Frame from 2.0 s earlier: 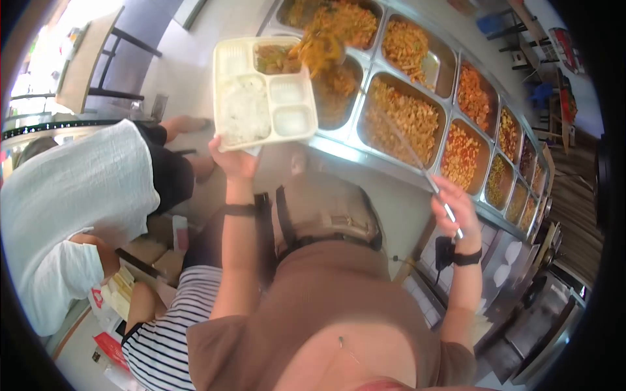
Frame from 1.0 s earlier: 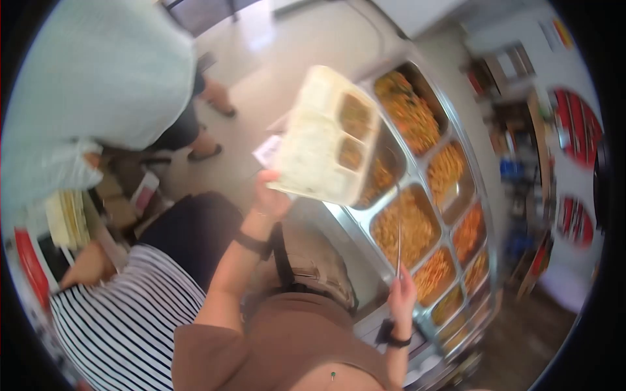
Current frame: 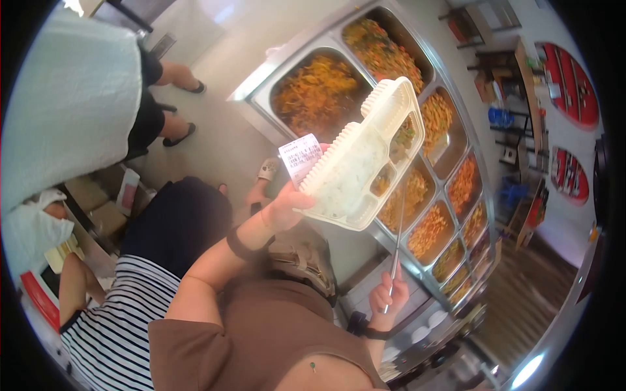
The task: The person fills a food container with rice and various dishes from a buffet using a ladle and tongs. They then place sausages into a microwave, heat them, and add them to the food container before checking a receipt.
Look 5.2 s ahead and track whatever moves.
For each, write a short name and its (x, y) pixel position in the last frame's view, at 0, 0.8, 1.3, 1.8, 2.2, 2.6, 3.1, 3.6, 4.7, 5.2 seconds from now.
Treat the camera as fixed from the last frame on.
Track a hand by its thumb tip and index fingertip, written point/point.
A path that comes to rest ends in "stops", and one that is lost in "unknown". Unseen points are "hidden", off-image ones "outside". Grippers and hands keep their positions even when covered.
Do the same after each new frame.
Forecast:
cream compartment food tray: (367, 156) (376, 238) (368, 239) (363, 221) (399, 187) (408, 173) (416, 183) (454, 212) (474, 276) (469, 277)
long steel ladle: (399, 239) (404, 218) (410, 197) (420, 220) (418, 233) (415, 229) (433, 249) (461, 271) hidden (446, 278)
printed paper receipts: (301, 158) hidden hidden hidden (369, 227) (377, 215) (374, 195) hidden hidden hidden
left hand: (316, 203)/(333, 147) (336, 301)/(346, 259) (327, 299)/(336, 261) (325, 268)/(332, 232) (364, 211)/(374, 185) (370, 197)/(380, 173) (388, 220)/(389, 179) (424, 240)/(437, 217) (475, 291)/(473, 278) (472, 295)/(469, 281)
right hand: (398, 281)/(395, 256) (425, 274)/(429, 264) (437, 249)/(433, 243) (448, 262)/(441, 254) (450, 289)/(445, 281) (442, 301)/(446, 291) (433, 282)/(438, 272) (460, 304)/(461, 293) (473, 306)/(476, 301) (476, 286)/(475, 285)

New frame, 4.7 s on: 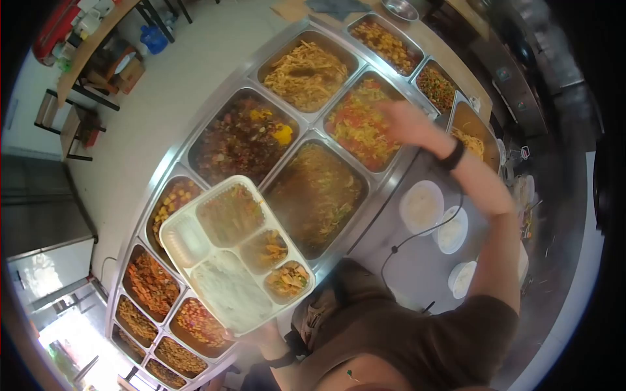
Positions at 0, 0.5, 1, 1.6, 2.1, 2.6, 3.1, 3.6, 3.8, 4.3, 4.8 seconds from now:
cream compartment food tray: (236, 254) (256, 237) (249, 253) (242, 271) (290, 322) outside (434, 376) (414, 390) outside (304, 383) (282, 345)
long steel ladle: hidden (335, 157) (335, 157) hidden hidden hidden hidden hidden hidden hidden (306, 170)
left hand: (227, 328)/(222, 292) (252, 310)/(244, 278) unknown
right hand: (386, 121)/(376, 107) (352, 72)/(351, 71) (336, 74)/(335, 72) (403, 100)/(403, 97) (484, 338)/(486, 335) (461, 353)/(460, 352) (464, 340)/(460, 341) (440, 332)/(438, 325) (394, 313)/(397, 302) (338, 252)/(331, 239) (355, 206)/(344, 202)

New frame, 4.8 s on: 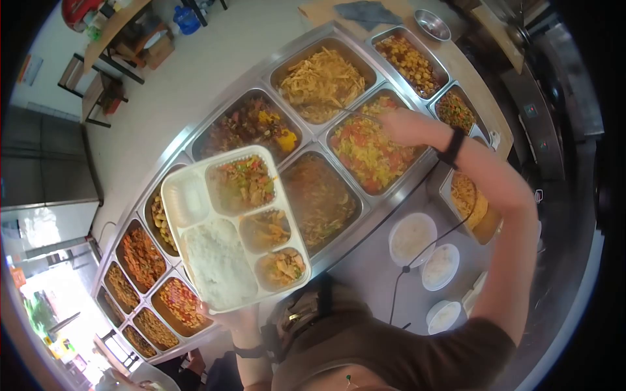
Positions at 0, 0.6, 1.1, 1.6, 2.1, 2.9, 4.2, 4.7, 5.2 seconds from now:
cream compartment food tray: (235, 227) (267, 185) (307, 161) (320, 153) (305, 166) (279, 213) (265, 206) (221, 302) (205, 371)
long steel ladle: (354, 112) (379, 121) (396, 132) (363, 163) (361, 154) (374, 125) (379, 154) (257, 259) (183, 353)
left hand: (200, 304)/(208, 267) (233, 248)/(242, 215) (276, 206)/(285, 180) (289, 201)/(301, 174) (270, 216)/(281, 190) (244, 269)/(252, 237) (236, 258)/(248, 228) (208, 333)/(214, 306) outside/(212, 377)
right hand: (391, 130)/(382, 125) (414, 126)/(401, 131) (443, 153)/(426, 152) (419, 219)/(410, 201) (430, 205)/(420, 189) (404, 134)/(394, 133) (449, 208)/(434, 195) (348, 343)/(325, 336) (222, 377)/(214, 366)

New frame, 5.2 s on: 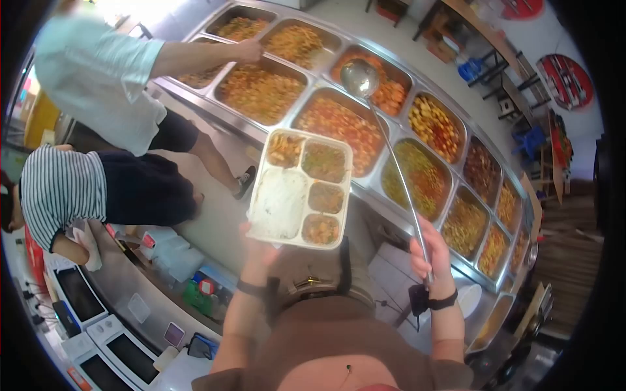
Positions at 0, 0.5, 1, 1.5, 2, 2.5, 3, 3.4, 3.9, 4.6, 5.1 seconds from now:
cream compartment food tray: (301, 189) (200, 131) (165, 83) (157, 54) (183, 43) (184, 40) (172, 38) (150, 38) (158, 91) (153, 193) (158, 268)
long steel ladle: (395, 163) (266, 30) (226, 16) (207, 27) (188, 24) (187, 35) (210, 66) (174, 90) (126, 113) hidden hidden
printed paper receipts: hidden hidden hidden hidden hidden hidden (151, 54) (142, 58) (140, 132) (133, 290) hidden
left hand: (249, 221)/(271, 199) (160, 170)/(177, 148) (129, 105)/(146, 96) (127, 64)/(144, 59) (153, 51)/(170, 51) (156, 51)/(174, 48) (144, 58)/(164, 53) (134, 56)/(156, 48) (131, 140)/(152, 108) (132, 290)/(126, 273) (200, 390)/(178, 352)
right hand: (428, 232)/(415, 214) (280, 55)/(280, 53) (233, 34)/(235, 35) (218, 39)/(220, 42) (178, 30)/(187, 29) (167, 46)/(175, 37) (205, 97)/(211, 86) (199, 97)/(205, 90) (170, 121)/(192, 108) (183, 221)/(180, 204) (179, 171)/(183, 209)

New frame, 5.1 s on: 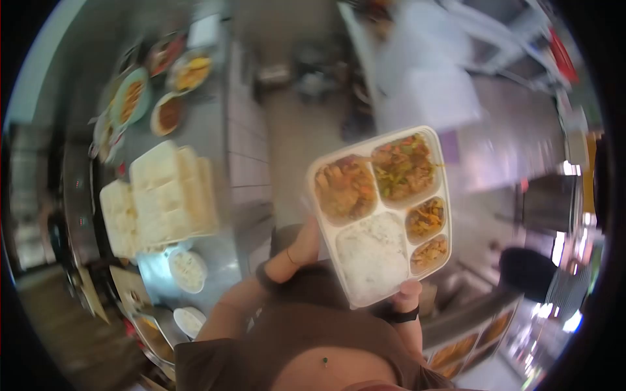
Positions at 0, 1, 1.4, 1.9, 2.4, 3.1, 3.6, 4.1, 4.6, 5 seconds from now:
cream compartment food tray: (381, 213) hidden hidden hidden hidden hidden (202, 74) (205, 74) (205, 75) (184, 42)
steel tongs with pink grips: hidden (192, 53) (173, 34) (177, 37) (185, 38) (190, 32) (167, 31) (163, 38) (185, 38) hidden
right hand: (401, 289)/(391, 253) (206, 41)/(194, 38) (178, 31)/(184, 22) (176, 38)/(184, 29) (187, 39)/(196, 31) (191, 30)/(205, 27) (171, 16)/(185, 14) (170, 22)/(175, 21) (192, 36)/(195, 24) (242, 2)/(230, 23)

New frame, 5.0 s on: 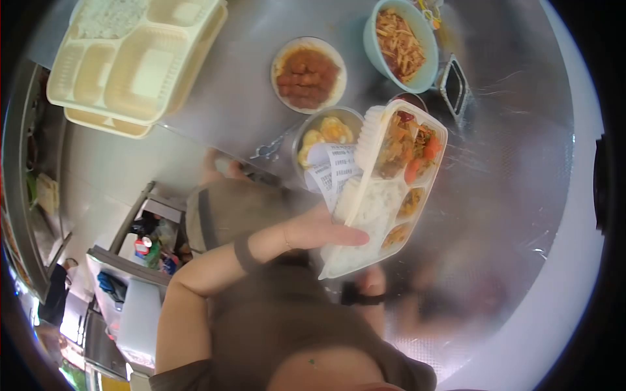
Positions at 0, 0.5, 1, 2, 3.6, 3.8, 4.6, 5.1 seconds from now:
cream compartment food tray: (388, 186) (389, 199) hidden hidden hidden hidden hidden hidden
printed paper receipts: (333, 169) (325, 195) (283, 199) hidden (30, 252) hidden (369, 106) (303, 78)
left hand: (362, 240)/(375, 195) (329, 208)/(346, 194) (296, 220)/(315, 187) unknown
right hand: (372, 270)/(367, 230) (387, 265)/(376, 220) unknown

